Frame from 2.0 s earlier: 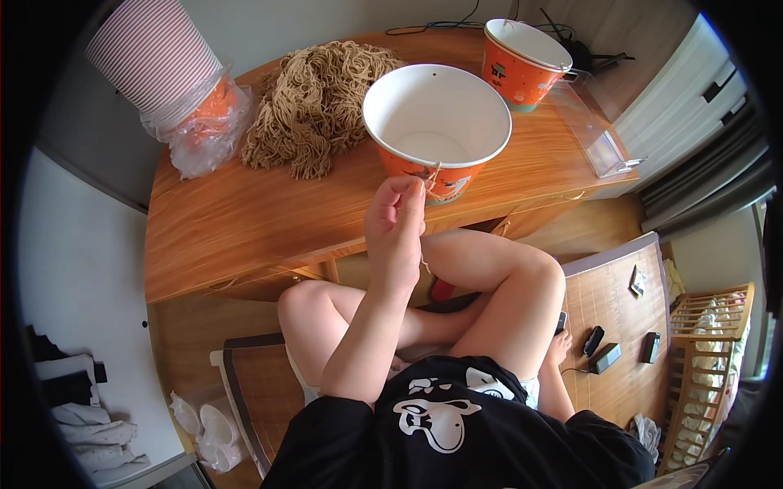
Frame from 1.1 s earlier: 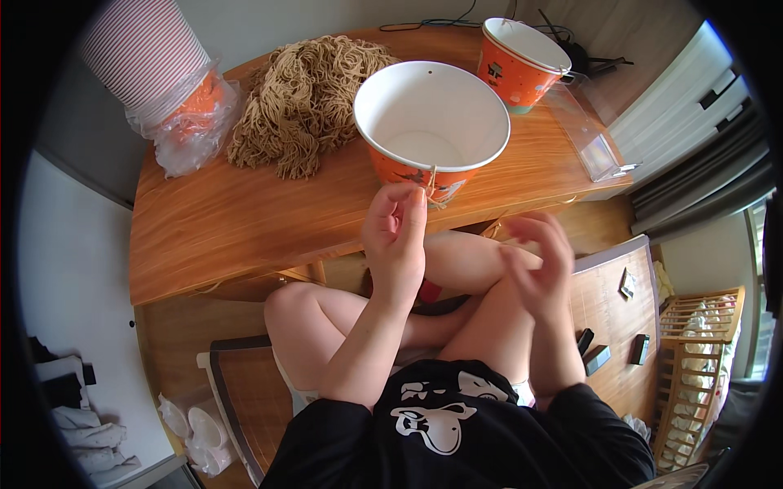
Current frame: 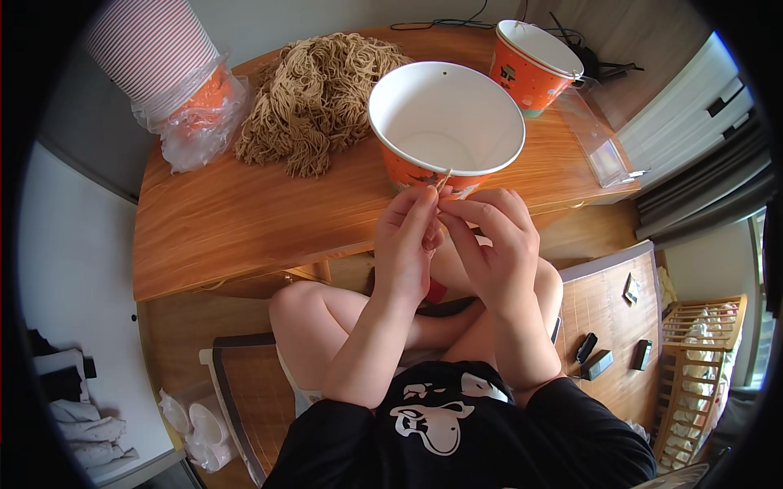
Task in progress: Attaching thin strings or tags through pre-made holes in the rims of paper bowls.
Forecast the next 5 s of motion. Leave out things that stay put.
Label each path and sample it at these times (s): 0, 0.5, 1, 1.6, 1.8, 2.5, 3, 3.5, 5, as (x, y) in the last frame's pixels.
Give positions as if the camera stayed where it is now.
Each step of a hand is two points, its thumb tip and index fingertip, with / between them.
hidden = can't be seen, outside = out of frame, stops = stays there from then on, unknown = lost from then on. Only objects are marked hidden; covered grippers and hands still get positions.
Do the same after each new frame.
orange paper bowl: (447, 128) (443, 129) (438, 131) (433, 130) (433, 129) (431, 130) (424, 131) (417, 133) (380, 142)
thin tan string: (440, 189) (434, 187) (419, 185) (415, 186) (419, 186) (415, 186) (409, 187) (400, 187) (395, 195)
left hand: (420, 190)/(439, 190) (415, 187)/(431, 186) (406, 189)/(416, 191) (401, 196)/(410, 191) (401, 198)/(411, 187) (401, 200)/(413, 194) (399, 199)/(407, 193) (391, 198)/(393, 196) (399, 203)/(379, 193)
right hand: (446, 223)/(447, 204) (445, 211)/(446, 195) (438, 201)/(441, 188) (430, 198)/(441, 191) (434, 205)/(445, 196) (432, 195)/(432, 185) (421, 202)/(417, 187) (422, 213)/(418, 192) (412, 177)/(404, 171)

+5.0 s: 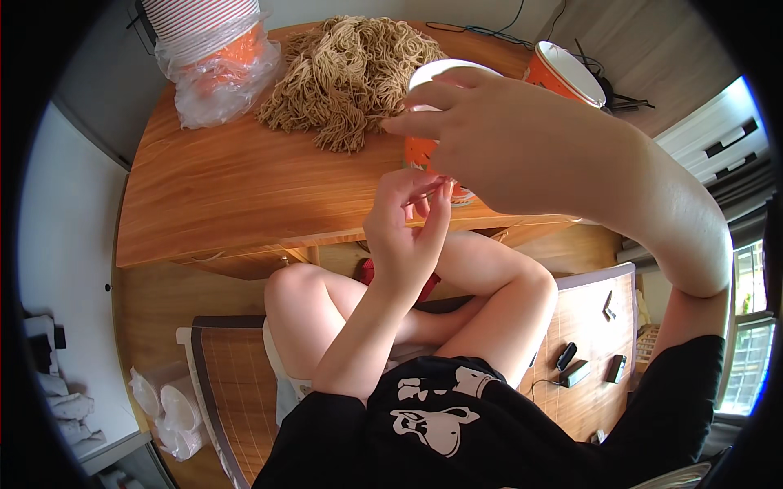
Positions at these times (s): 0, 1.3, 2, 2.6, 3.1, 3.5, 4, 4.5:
orange paper bowl: (436, 128) (493, 131) (493, 131) (493, 131) (478, 132) stops
thin tan string: (445, 182) (508, 185) (483, 243) (539, 232) (551, 216) (561, 203) (545, 174) (544, 177)
left hand: (444, 190)/(429, 177) (452, 179)/(451, 173) (455, 284)/(463, 270) (460, 281)/(460, 257) (429, 152)/(434, 135) (445, 168)/(451, 149) (446, 180)/(450, 143) (456, 183)/(457, 148)
right hand: (469, 168)/(459, 161) (612, 157)/(604, 188) (504, 220)/(494, 229) (541, 235)/(526, 246) (541, 211)/(542, 187) (534, 164)/(537, 158) (484, 150)/(486, 148) (484, 160)/(475, 146)

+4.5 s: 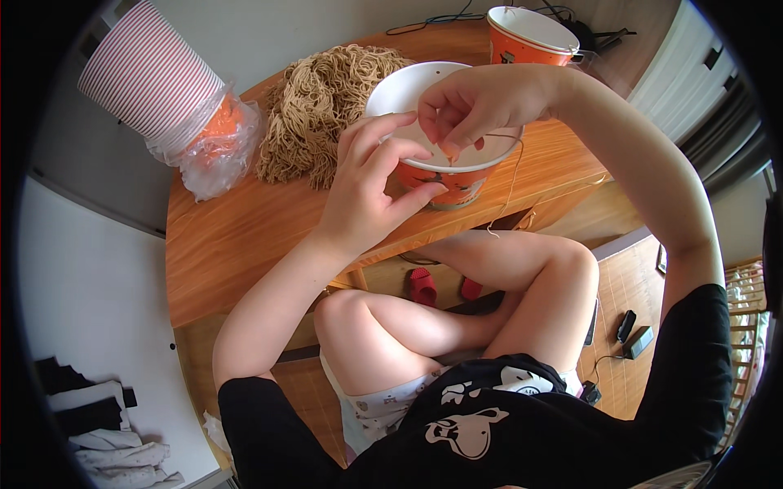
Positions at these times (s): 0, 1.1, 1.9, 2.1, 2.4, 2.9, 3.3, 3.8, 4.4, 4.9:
thin tan string: (520, 154) (512, 159) (506, 162) (515, 166) (523, 172) (516, 174) (520, 157) stops
left hand: (435, 189)/(420, 156) (440, 191)/(420, 167) (458, 151)/(444, 147) (454, 154)/(439, 147) (454, 159)/(433, 154) (454, 161)/(423, 158) (438, 182)/(419, 148) (433, 184)/(413, 166) stops
right hand: (448, 159)/(439, 147) (445, 159)/(443, 145) (450, 122)/(458, 106) (459, 127)/(462, 120) (471, 139)/(476, 134) (462, 137)/(467, 136) (458, 134)/(465, 134) (453, 155)/(463, 156) (451, 160)/(461, 161) (451, 165)/(460, 167)

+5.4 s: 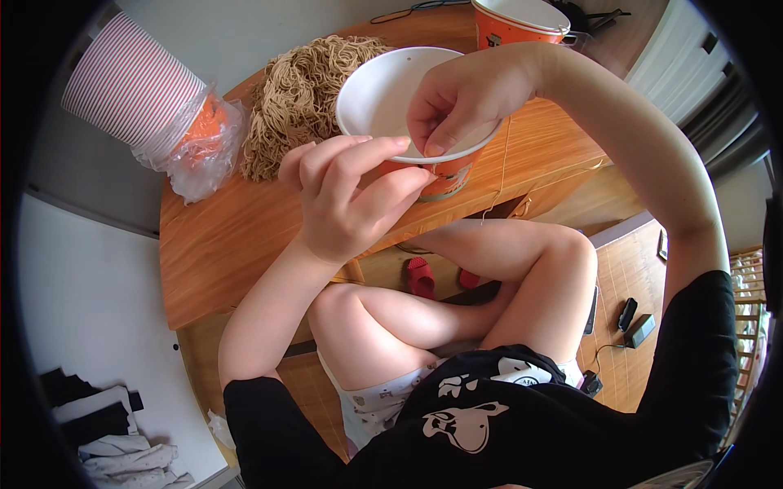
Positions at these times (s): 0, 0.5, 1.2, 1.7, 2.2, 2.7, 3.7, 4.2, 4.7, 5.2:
orange paper bowl: (421, 121) (421, 123) (422, 123) (419, 123) (425, 124) (436, 119) (428, 100) (427, 91) stops
thin tan string: (507, 147) (507, 148) (506, 157) (505, 156) (506, 160) (484, 186) (472, 181) (451, 182) (452, 175) (443, 173)
left hand: (419, 177)/(412, 179) (426, 181)/(430, 181) (424, 207)/(422, 204) (406, 186)/(423, 188) (433, 192)/(441, 189) (444, 182)/(442, 177) (452, 155)/(454, 150) (447, 151)/(450, 140) (431, 148)/(441, 142) (424, 143)/(445, 141)
right hand: (430, 157)/(443, 156) (435, 165)/(452, 166) (450, 158)/(449, 159) (448, 160)/(450, 159) (448, 164)/(452, 164) (434, 156)/(436, 158) (473, 160)/(479, 143) (463, 163)/(469, 147) (456, 162)/(451, 144) (458, 167)/(453, 155)

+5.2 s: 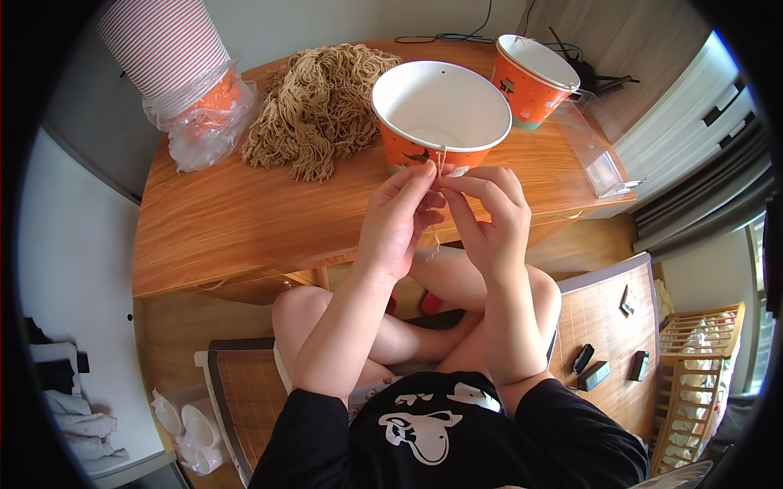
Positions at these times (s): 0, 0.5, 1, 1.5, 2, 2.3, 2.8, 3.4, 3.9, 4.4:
orange paper bowl: (440, 119) (440, 120) (437, 120) (434, 124) (432, 124) (420, 122) (417, 123) (416, 123) (414, 122) (410, 125)
thin tan string: (438, 196) (437, 182) (432, 173) (431, 171) (424, 168) (425, 168) (427, 165) (427, 166) (420, 164) (408, 172)
left hand: (427, 165)/(446, 168) (422, 164)/(431, 167) (420, 170)/(428, 171) (420, 172)/(423, 171) (415, 178)/(418, 175) (418, 178)/(420, 173) (424, 180)/(424, 176) (422, 179)/(421, 176) (415, 176)/(412, 177) (408, 169)/(389, 170)
right hand: (452, 194)/(451, 181) (453, 190)/(453, 180) (444, 172)/(449, 164) (449, 187)/(456, 181) (433, 173)/(440, 169) (436, 178)/(442, 171) (434, 175)/(446, 163) (446, 175)/(445, 163) (442, 185)/(439, 166) (441, 182)/(444, 165)

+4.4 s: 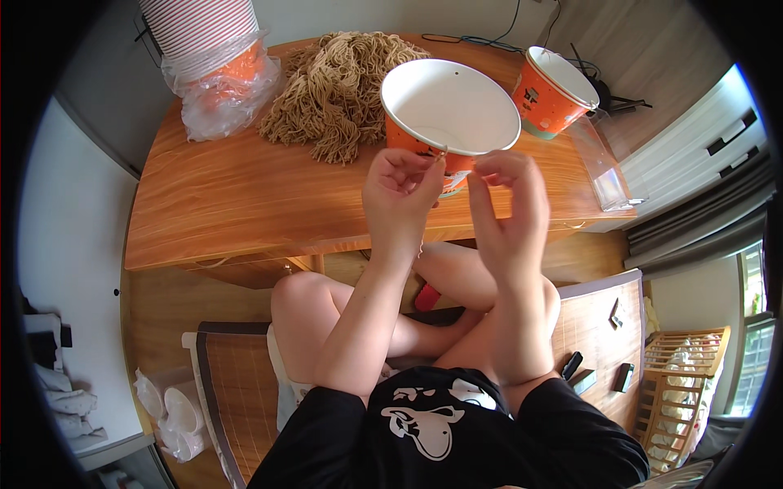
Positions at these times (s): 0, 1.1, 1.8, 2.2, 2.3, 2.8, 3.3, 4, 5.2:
orange paper bowl: (449, 120) (439, 123) (477, 128) (484, 132) (485, 132) (486, 124) (483, 124) stops
thin tan string: (443, 165) (443, 175) (470, 197) (469, 186) (461, 200) (462, 188) (453, 182) (443, 170) (452, 160)
left hand: (442, 162)/(422, 161) (446, 173)/(413, 171) (461, 200)/(463, 202) (464, 209)/(466, 199) (448, 206)/(446, 191) (459, 176)/(477, 173) (445, 170)/(455, 168) (444, 162)/(440, 151) (444, 158)/(441, 153)
right hand: (477, 179)/(484, 162) (459, 158)/(454, 152) (495, 182)/(482, 173) (522, 197)/(527, 177) (512, 213)/(521, 196) (466, 191)/(459, 189) (467, 185)/(445, 183) (452, 181)/(444, 188) (454, 176)/(467, 178)

